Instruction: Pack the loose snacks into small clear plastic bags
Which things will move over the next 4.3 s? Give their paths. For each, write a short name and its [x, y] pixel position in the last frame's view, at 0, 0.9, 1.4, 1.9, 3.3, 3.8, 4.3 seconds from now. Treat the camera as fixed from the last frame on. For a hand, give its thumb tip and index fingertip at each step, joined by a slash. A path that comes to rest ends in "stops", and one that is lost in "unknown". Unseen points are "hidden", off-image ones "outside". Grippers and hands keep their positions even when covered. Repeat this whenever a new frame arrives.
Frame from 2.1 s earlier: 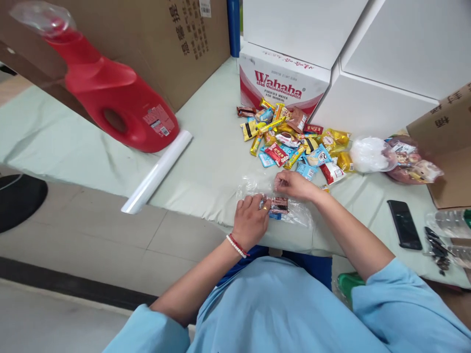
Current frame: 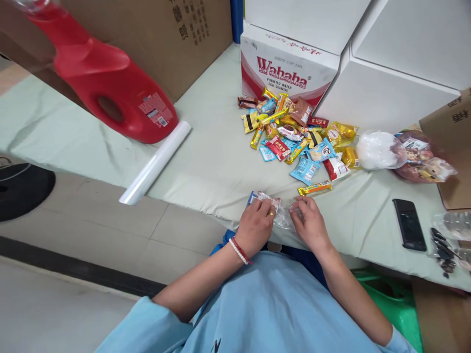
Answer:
blue and brown snack packets: [263, 204] [280, 202] [386, 182] hidden hidden [426, 153] [426, 153]
clear plastic wrap: [275, 209] [281, 202] [385, 182] hidden hidden [426, 153] [426, 153]
thin clear plastic bag: hidden hidden hidden hidden hidden [308, 195] [277, 201]
left hand: [272, 215]/[275, 207] [281, 222]/[293, 214] [256, 199]/[260, 193] [254, 197]/[255, 193] [249, 199]/[255, 197] [272, 209]/[273, 205] [274, 205]/[269, 208]
right hand: [292, 210]/[289, 209] [289, 203]/[285, 204] [380, 188]/[375, 182] unknown

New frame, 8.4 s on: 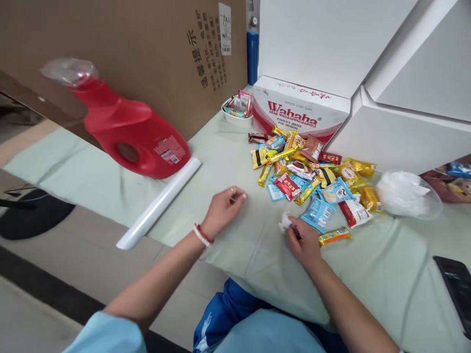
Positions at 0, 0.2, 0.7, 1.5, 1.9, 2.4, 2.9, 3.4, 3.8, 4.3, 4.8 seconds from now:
thin clear plastic bag: [285, 223] [285, 223] [282, 221] [283, 220] [291, 225] [326, 265] hidden hidden hidden hidden [351, 262]
white plastic bowl: [238, 112] [238, 112] [237, 111] [315, 152] [281, 117] [246, 216] outside outside [469, 198] [470, 191] outside
bunch of assorted snacks: [239, 104] [239, 104] [239, 105] [284, 140] [311, 161] stops
left hand: [245, 195]/[247, 198] [238, 152]/[240, 150] [245, 129]/[245, 118] [281, 145]/[283, 152] [271, 140]/[282, 135] [237, 214]/[253, 207] [296, 254]/[306, 244] [297, 253]/[306, 243] [297, 250]/[307, 241] [297, 251]/[307, 241] [296, 252]/[299, 247]
right hand: [289, 228]/[285, 222] [289, 228]/[285, 223] [287, 226]/[281, 222] [287, 226]/[283, 221] [294, 231]/[292, 228] [316, 266]/[299, 231] outside [451, 230]/[449, 229] [448, 205]/[443, 204] outside [346, 261]/[351, 240]

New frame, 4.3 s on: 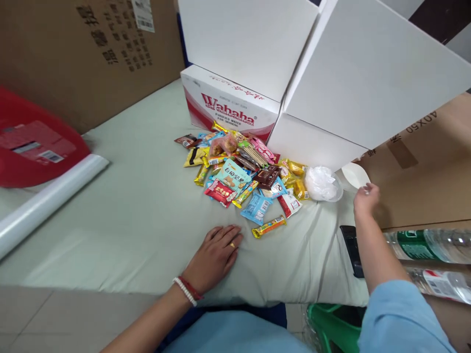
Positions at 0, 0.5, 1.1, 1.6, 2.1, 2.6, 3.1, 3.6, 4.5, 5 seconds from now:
thin clear plastic bag: hidden [280, 247] [235, 270] [234, 263] [241, 256] [237, 261] [236, 256] [228, 250] [226, 254] [205, 256]
left hand: [236, 249]/[246, 237] [230, 251]/[235, 244] [232, 271]/[229, 272] [223, 270]/[224, 269] [223, 258]/[219, 261] [241, 259]/[236, 264] [210, 256]/[207, 259] [210, 253]/[205, 251] [185, 234]/[177, 237] [240, 283]/[237, 289]
right hand: [361, 188]/[365, 181] [275, 247]/[280, 227] [240, 264]/[243, 264] [252, 266]/[255, 253] [253, 261]/[257, 257] [241, 276]/[239, 278] [262, 258]/[265, 253] [241, 274]/[230, 277] [274, 271]/[274, 259] [237, 328]/outside

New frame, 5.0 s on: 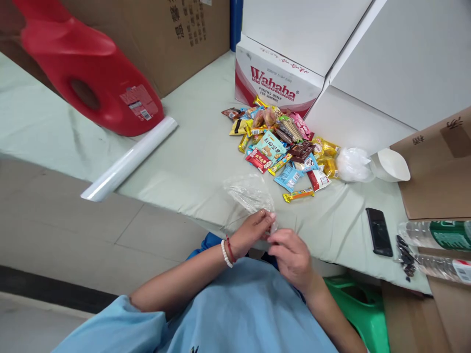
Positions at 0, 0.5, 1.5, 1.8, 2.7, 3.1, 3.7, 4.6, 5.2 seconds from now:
thin clear plastic bag: [252, 197] [256, 198] [269, 205] [275, 206] [296, 220] [277, 211] [262, 216] [256, 211] [260, 207]
left hand: [279, 219]/[274, 227] [272, 220]/[269, 224] [256, 195]/[249, 200] [251, 199]/[241, 193] [293, 225]/[291, 225] [259, 192]/[255, 195] [234, 196]/[229, 197] [226, 185]/[224, 196] [248, 203]/[253, 191]
right hand: [276, 247]/[265, 258] [283, 214]/[280, 209] [293, 223]/[294, 222] [293, 222]/[294, 222] [295, 223]/[297, 223] [300, 220]/[301, 222] [272, 220]/[275, 207] [285, 201]/[287, 209] [290, 208]/[290, 210]

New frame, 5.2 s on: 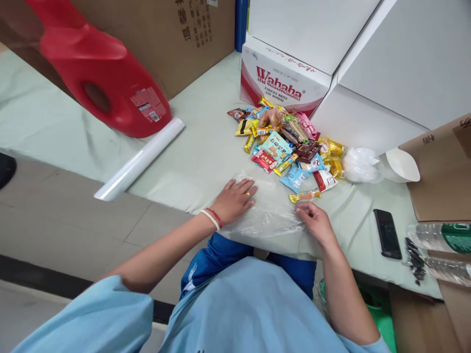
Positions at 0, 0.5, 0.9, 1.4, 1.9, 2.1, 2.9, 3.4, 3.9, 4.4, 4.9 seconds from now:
mint green snack packet: [277, 147] [277, 147] [277, 147] [273, 147] [294, 144] [273, 187] [263, 213] [263, 213] [255, 221] hidden hidden
light blue snack packet: [295, 178] [295, 178] [295, 178] [295, 178] [295, 178] [295, 178] [323, 172] [259, 216] [262, 205] [264, 208] [257, 203]
right hand: [297, 209]/[297, 211] [280, 240]/[271, 237] [290, 158]/[291, 154] [275, 152]/[284, 138] [292, 154]/[296, 149] [274, 193]/[271, 185] [327, 166]/[335, 157] [259, 201]/[254, 194] [262, 215]/[262, 194] [267, 217]/[266, 196] [255, 217]/[258, 190]

